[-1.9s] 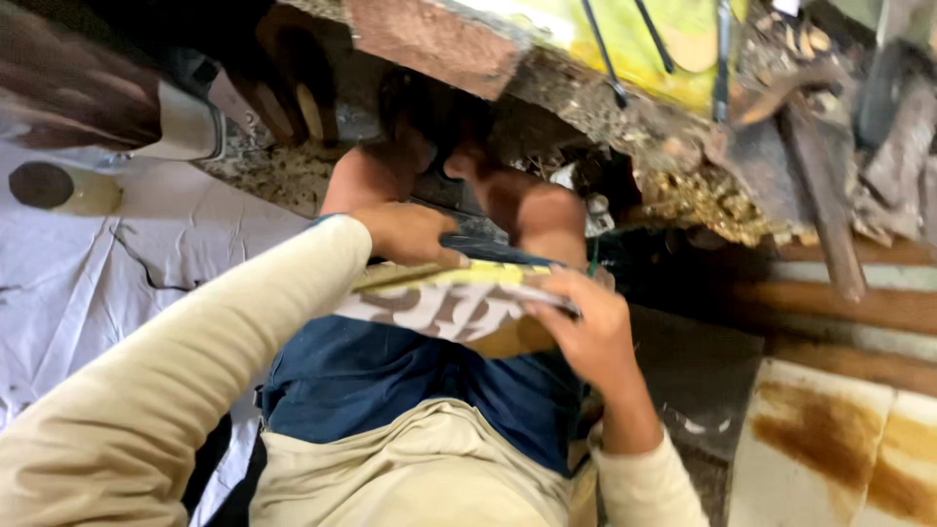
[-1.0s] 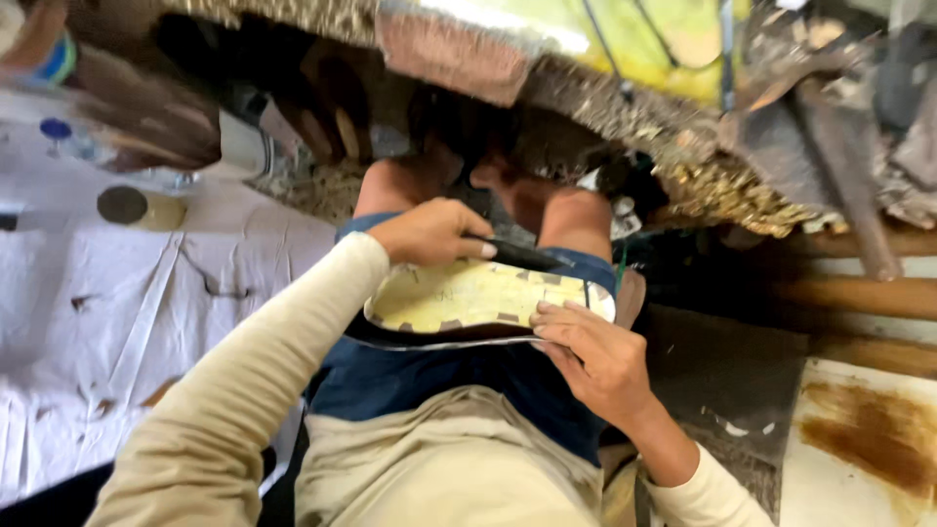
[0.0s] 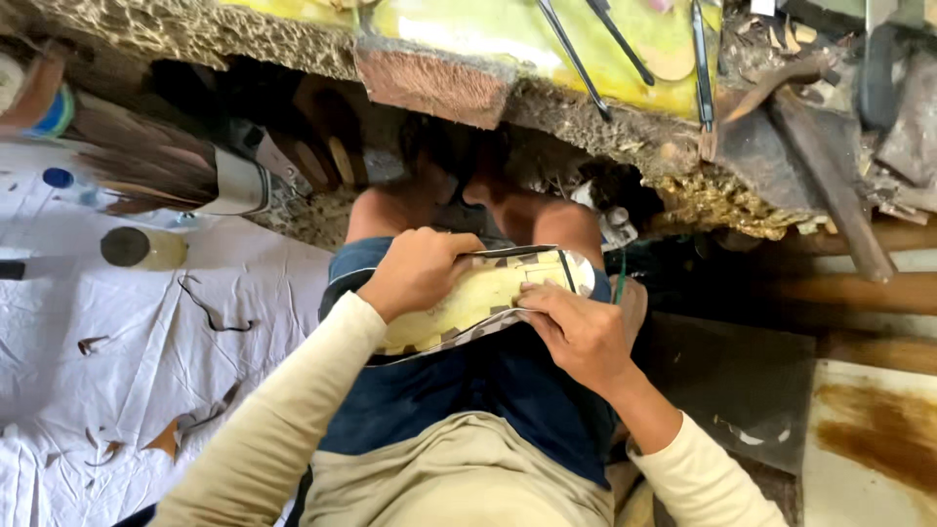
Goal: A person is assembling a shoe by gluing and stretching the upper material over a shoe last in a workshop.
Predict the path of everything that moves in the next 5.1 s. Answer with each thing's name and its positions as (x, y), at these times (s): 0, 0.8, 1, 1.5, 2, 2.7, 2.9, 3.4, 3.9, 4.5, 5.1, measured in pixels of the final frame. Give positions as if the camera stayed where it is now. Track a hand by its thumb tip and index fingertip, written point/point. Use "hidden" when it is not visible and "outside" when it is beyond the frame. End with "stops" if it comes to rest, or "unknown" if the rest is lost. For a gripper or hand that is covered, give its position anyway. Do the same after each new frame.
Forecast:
patterned shoe on a last: (471, 300) (469, 289) (472, 294) (466, 278) (471, 282) (466, 278) (474, 275) (469, 282) (469, 287) (472, 285) (457, 285)
left hand: (476, 255)/(477, 254) (487, 322)/(488, 225) (488, 335)/(499, 236) (481, 315)/(515, 256) (487, 312)/(510, 263) (484, 310)/(504, 262) (482, 317)/(502, 270) (484, 315)/(495, 269) (487, 310)/(493, 273) (492, 318)/(493, 282) (491, 313)/(491, 275)
right hand: (522, 306)/(520, 304) (614, 271)/(613, 244) (567, 247)/(563, 218) (530, 230)/(531, 239) (537, 236)/(530, 231) (537, 231)/(534, 228) (582, 228)/(565, 222) (535, 296)/(538, 294) (545, 295)/(547, 288) (552, 294)/(554, 296) (539, 246)/(535, 239)

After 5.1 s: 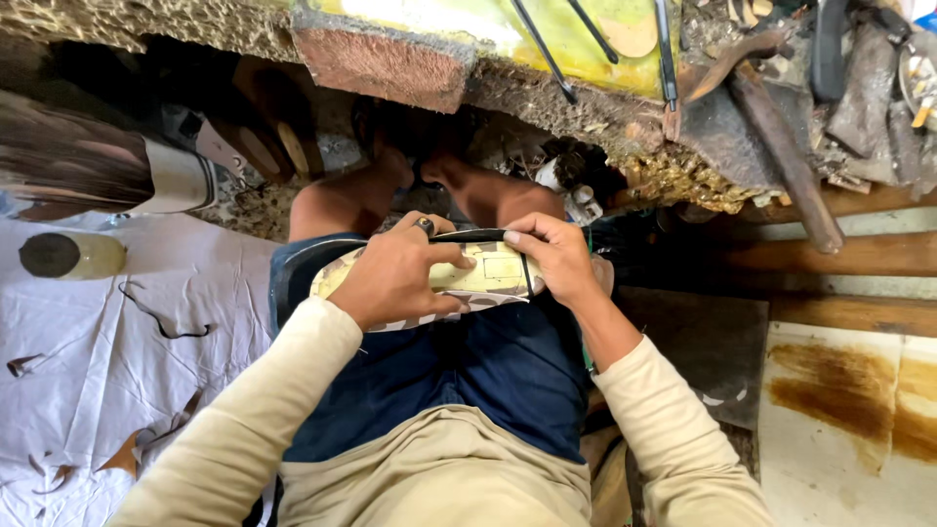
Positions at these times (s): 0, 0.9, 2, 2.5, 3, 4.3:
left hand: (461, 306)/(459, 267) (459, 301)/(458, 267) (472, 315)/(484, 263) (475, 327)/(496, 271) (473, 323)/(492, 271) (474, 297)/(485, 265)
right hand: (507, 233)/(502, 227) (510, 227)/(506, 222) (528, 264)/(528, 265) (531, 268)/(530, 277) (541, 279)/(540, 277) (515, 274)/(514, 271)

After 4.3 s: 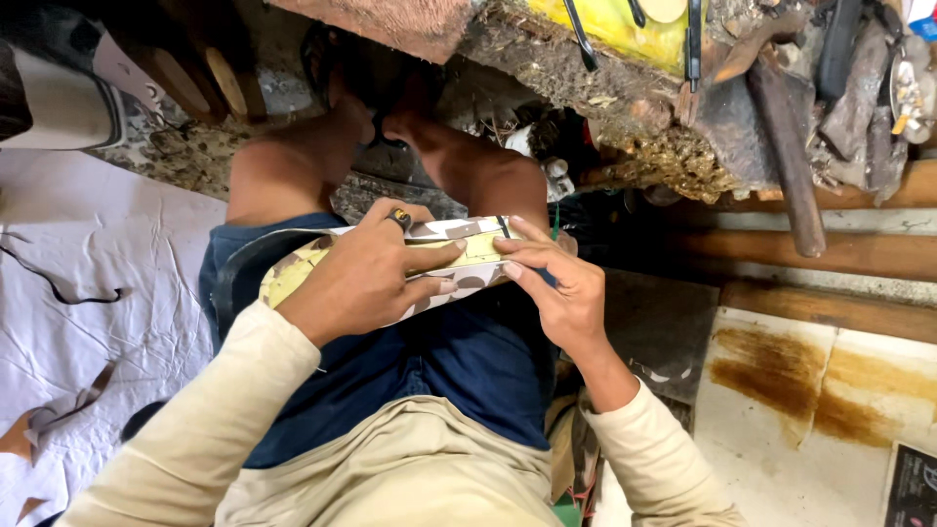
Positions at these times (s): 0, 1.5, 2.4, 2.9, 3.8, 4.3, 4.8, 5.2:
patterned shoe on a last: (388, 271) (395, 278) (404, 256) (410, 263) (411, 262) (415, 263) (423, 280) (397, 264)
wooden-handled hammer: (783, 139) (783, 139) (794, 86) (539, 315) (568, 288) (660, 189) (846, 111) (846, 111)
left hand: (454, 287)/(468, 251) (454, 281)/(454, 265) (466, 261)/(447, 214) (464, 261)/(451, 216) (467, 264)/(446, 207) (462, 268)/(454, 220) (464, 278)/(475, 228) (369, 261)/(330, 183)
right hand: (504, 266)/(504, 262) (507, 264)/(531, 233) (764, 88)/(778, 50) (531, 305)/(528, 265) (545, 263)/(585, 279) (608, 206)/(614, 186) (626, 149)/(653, 89) (493, 263)/(490, 205)

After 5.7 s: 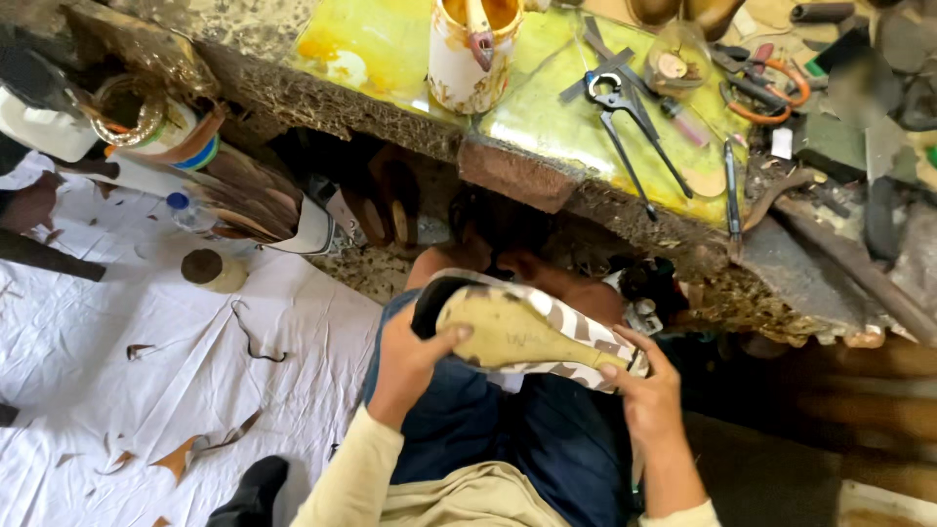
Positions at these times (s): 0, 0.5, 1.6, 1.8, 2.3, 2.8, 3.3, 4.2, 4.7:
patterned shoe on a last: (527, 334) (511, 334) (535, 331) (528, 330) (525, 334) (539, 333) (549, 349) (586, 356) (544, 344)
black metal pincers: (624, 124) (624, 124) (624, 124) (624, 124) (624, 124) (624, 117) (615, 331) (662, 352) (590, 317)
left hand: (468, 327)/(449, 284) (495, 271)/(501, 263) (539, 283)/(529, 247) (516, 268)/(516, 240) (508, 292)/(512, 238) (558, 299)/(557, 266) (574, 319)/(576, 277) (604, 354)/(611, 297) (556, 319)/(574, 261)
right hand: (594, 372)/(609, 334) (546, 401)/(542, 390) (572, 265)/(584, 226) (560, 311)/(563, 292) (559, 313)/(552, 300) (618, 139)/(635, 127) (614, 348)/(614, 380) (641, 370)/(670, 423) (569, 315)/(564, 355)

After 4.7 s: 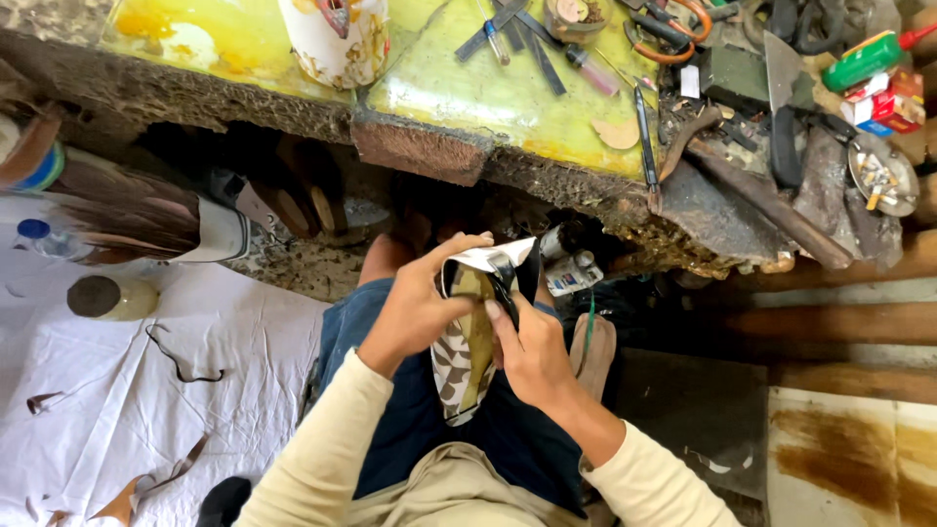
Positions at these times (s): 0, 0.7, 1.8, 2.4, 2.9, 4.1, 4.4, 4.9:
patterned shoe on a last: (471, 331) (452, 330) (461, 318) (471, 319) (471, 322) (484, 328) (497, 336) (488, 336)
black metal pincers: (509, 300) (568, 112) (544, 95) stops
orange-handled scissors: (662, 23) (662, 23) (679, 152) (549, 288) (563, 266) (587, 254) (558, 239) (606, 211)
thin strip of trimmed upper material: hidden hidden hidden hidden hidden hidden (516, 234) (499, 176)
left hand: (479, 303)/(490, 237) (439, 291)/(440, 240) (453, 283)/(454, 247) (465, 281)/(466, 249) (470, 285)/(478, 253) (482, 294)/(501, 256) (498, 304)/(521, 268) (487, 303)/(512, 261)
right hand: (492, 297)/(493, 338) (549, 150)/(577, 144) (640, 143)/(690, 134) (530, 296)/(551, 282) (561, 287)/(580, 267) (593, 290)/(617, 255) (563, 278)/(593, 234) (586, 229)/(622, 209)

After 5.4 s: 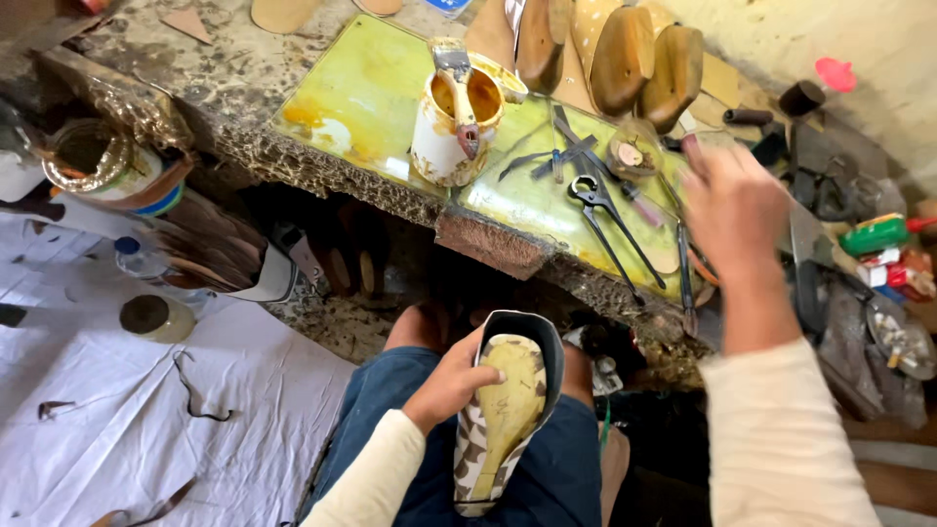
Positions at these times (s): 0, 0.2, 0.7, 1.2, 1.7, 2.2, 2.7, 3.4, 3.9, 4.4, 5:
patterned shoe on a last: (505, 410) (519, 402) (499, 381) (499, 381) (507, 393) (510, 394) (520, 400) (527, 403) (532, 403) stops
wooden-handled glue brush: (460, 100) (460, 100) outside (462, 69) (575, 74) (602, 316) (545, 320) (580, 325) (566, 329) (612, 328) (609, 372)
white glue can: (454, 129) (454, 129) (446, 121) (472, 141) stops
left hand: (502, 371)/(517, 324) (517, 358)/(531, 318) (458, 175)/(381, 103) (466, 244)/(424, 196) (501, 344)/(507, 308) (500, 356)/(511, 304) (509, 361)/(528, 312) (520, 366)/(540, 310) (523, 366)/(545, 313) (527, 369)/(547, 314) (539, 372)/(552, 316)
right hand: (668, 175)/(677, 159) (495, 66)/(463, 49) (490, 18)/outside (474, 109)/(487, 103) (535, 110)/(546, 99) (594, 312)/(583, 302) (549, 313)/(547, 304) (573, 335)/(585, 321) (562, 327)/(569, 317) (587, 344)/(606, 358) (581, 393)/(596, 404)

